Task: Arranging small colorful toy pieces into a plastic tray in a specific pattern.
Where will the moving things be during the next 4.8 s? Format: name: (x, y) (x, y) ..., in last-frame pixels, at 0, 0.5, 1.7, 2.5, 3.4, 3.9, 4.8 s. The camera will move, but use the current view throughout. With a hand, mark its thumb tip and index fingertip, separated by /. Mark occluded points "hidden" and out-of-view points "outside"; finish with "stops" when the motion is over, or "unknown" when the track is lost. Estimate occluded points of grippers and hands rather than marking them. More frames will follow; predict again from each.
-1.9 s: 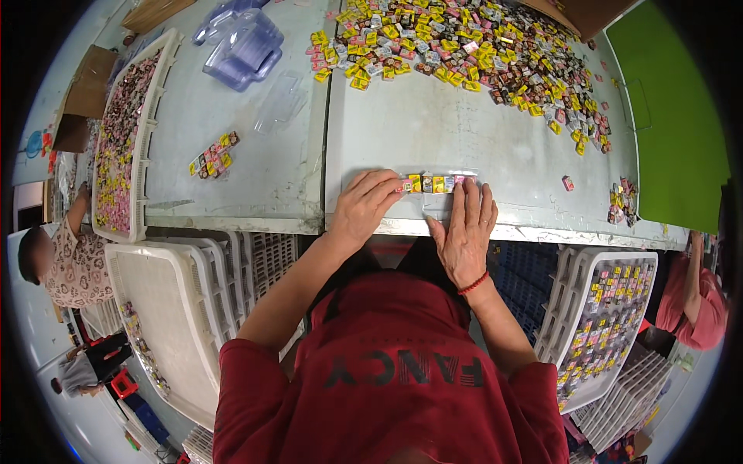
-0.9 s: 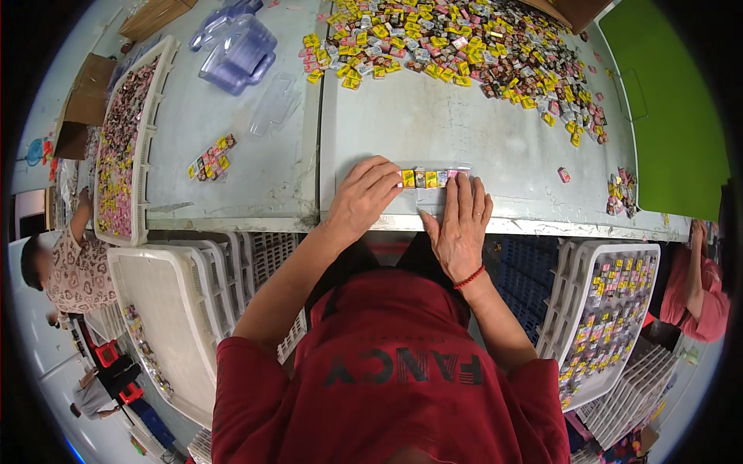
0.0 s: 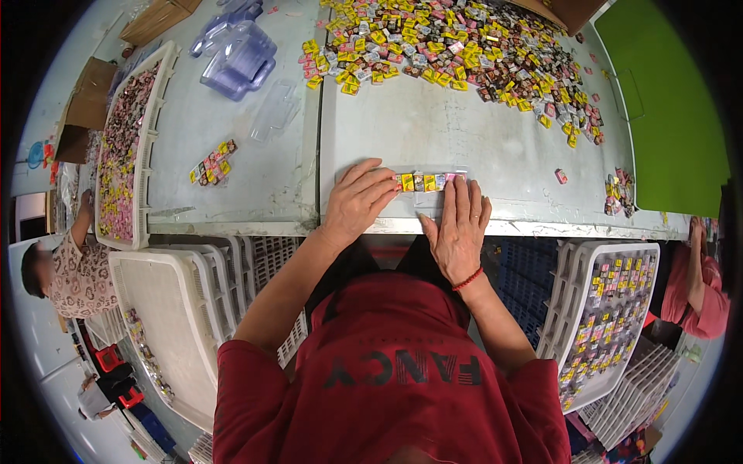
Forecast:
left hand: (393, 192)/(391, 185) (404, 202)/(400, 170) (406, 193)/(406, 178) (404, 190)/(401, 182) (413, 201)/(413, 172) (422, 196)/(424, 160) (446, 197)/(454, 163)
right hand: (426, 215)/(452, 180) (427, 202)/(439, 172) (428, 182)/(429, 166) (421, 185)/(425, 173) (446, 180)/(455, 159) (442, 193)/(457, 159) (475, 183)/(472, 170)

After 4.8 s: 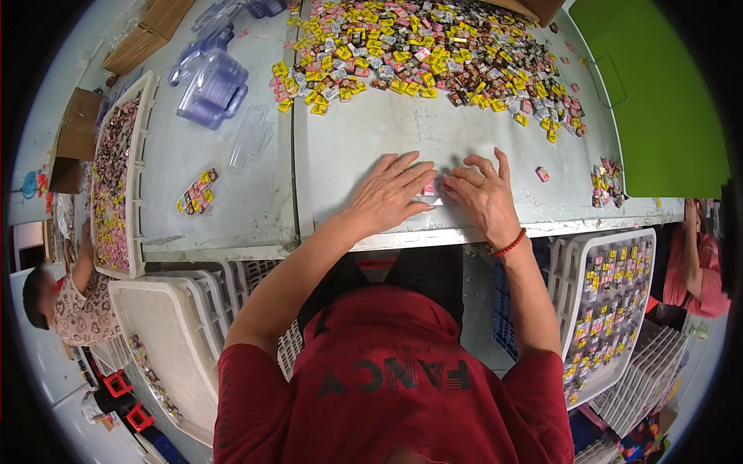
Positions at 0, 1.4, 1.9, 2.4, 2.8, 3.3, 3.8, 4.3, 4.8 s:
dark gray toy piece: hidden (471, 138) (468, 174) stops
left hand: (426, 208)/(431, 173) (453, 155)/(462, 109) (440, 162)/(444, 146) (431, 164)/(439, 143) (443, 158)/(450, 141) (446, 160)/(453, 141) (449, 156)/(448, 137) (457, 169)/(460, 150) (453, 166)/(459, 147)
right hand: (453, 192)/(449, 178) (466, 145)/(481, 117) (490, 164)/(491, 148) (481, 162)/(483, 149) (478, 164)/(480, 147) stops

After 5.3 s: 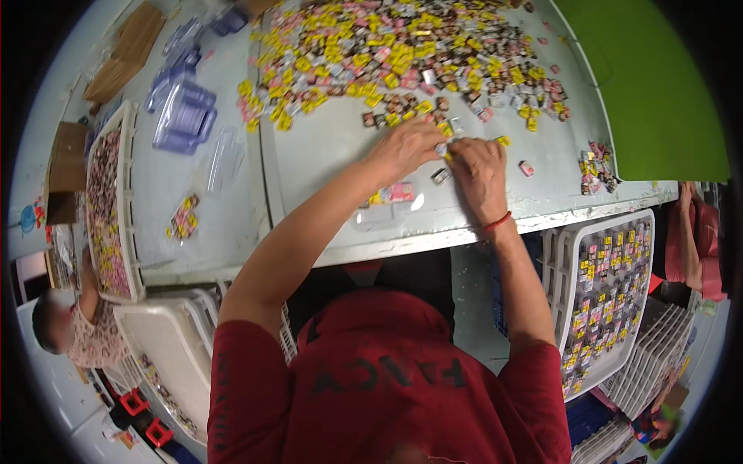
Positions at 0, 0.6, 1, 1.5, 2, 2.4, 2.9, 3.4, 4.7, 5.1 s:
white toy piece: (441, 150) (381, 214) stops
yellow toy piece: (449, 155) (391, 214) (390, 208) stops
left hand: (438, 155)/(444, 136) (384, 224)/(383, 208) (380, 217)/(379, 205) (372, 221)/(375, 211) (370, 220)/(367, 198) (375, 210)/(363, 175) (368, 196)/(365, 183) (366, 211)/(367, 199) (367, 193)/(364, 182) (368, 182)/(364, 169)
right hand: (454, 160)/(454, 146) (402, 214)/(398, 202) (402, 218)/(396, 206) (404, 227)/(397, 205) (395, 232)/(403, 200) (379, 226)/(393, 183) (379, 220)/(392, 182) stops

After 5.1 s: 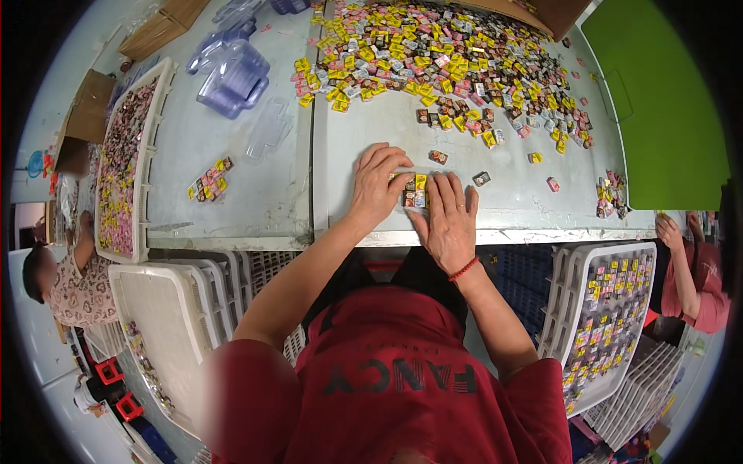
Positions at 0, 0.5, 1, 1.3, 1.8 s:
clear plastic tray with toy pieces: (419, 189) (421, 186) (417, 178) (412, 173) (410, 173)
white toy piece: (420, 198) (420, 198) (414, 187) stops
yellow toy piece: (429, 201) (429, 201) (426, 190) (421, 187) (419, 185)
brown toy piece: (410, 198) (410, 198) (404, 185) stops
left hand: (407, 177)/(406, 163) (377, 203)/(381, 200) (391, 182)/(397, 188) stops
right hand: (414, 213)/(431, 179) (464, 187)/(469, 169) (460, 183)/(465, 170) (432, 197)/(432, 182) (429, 191)/(427, 174)

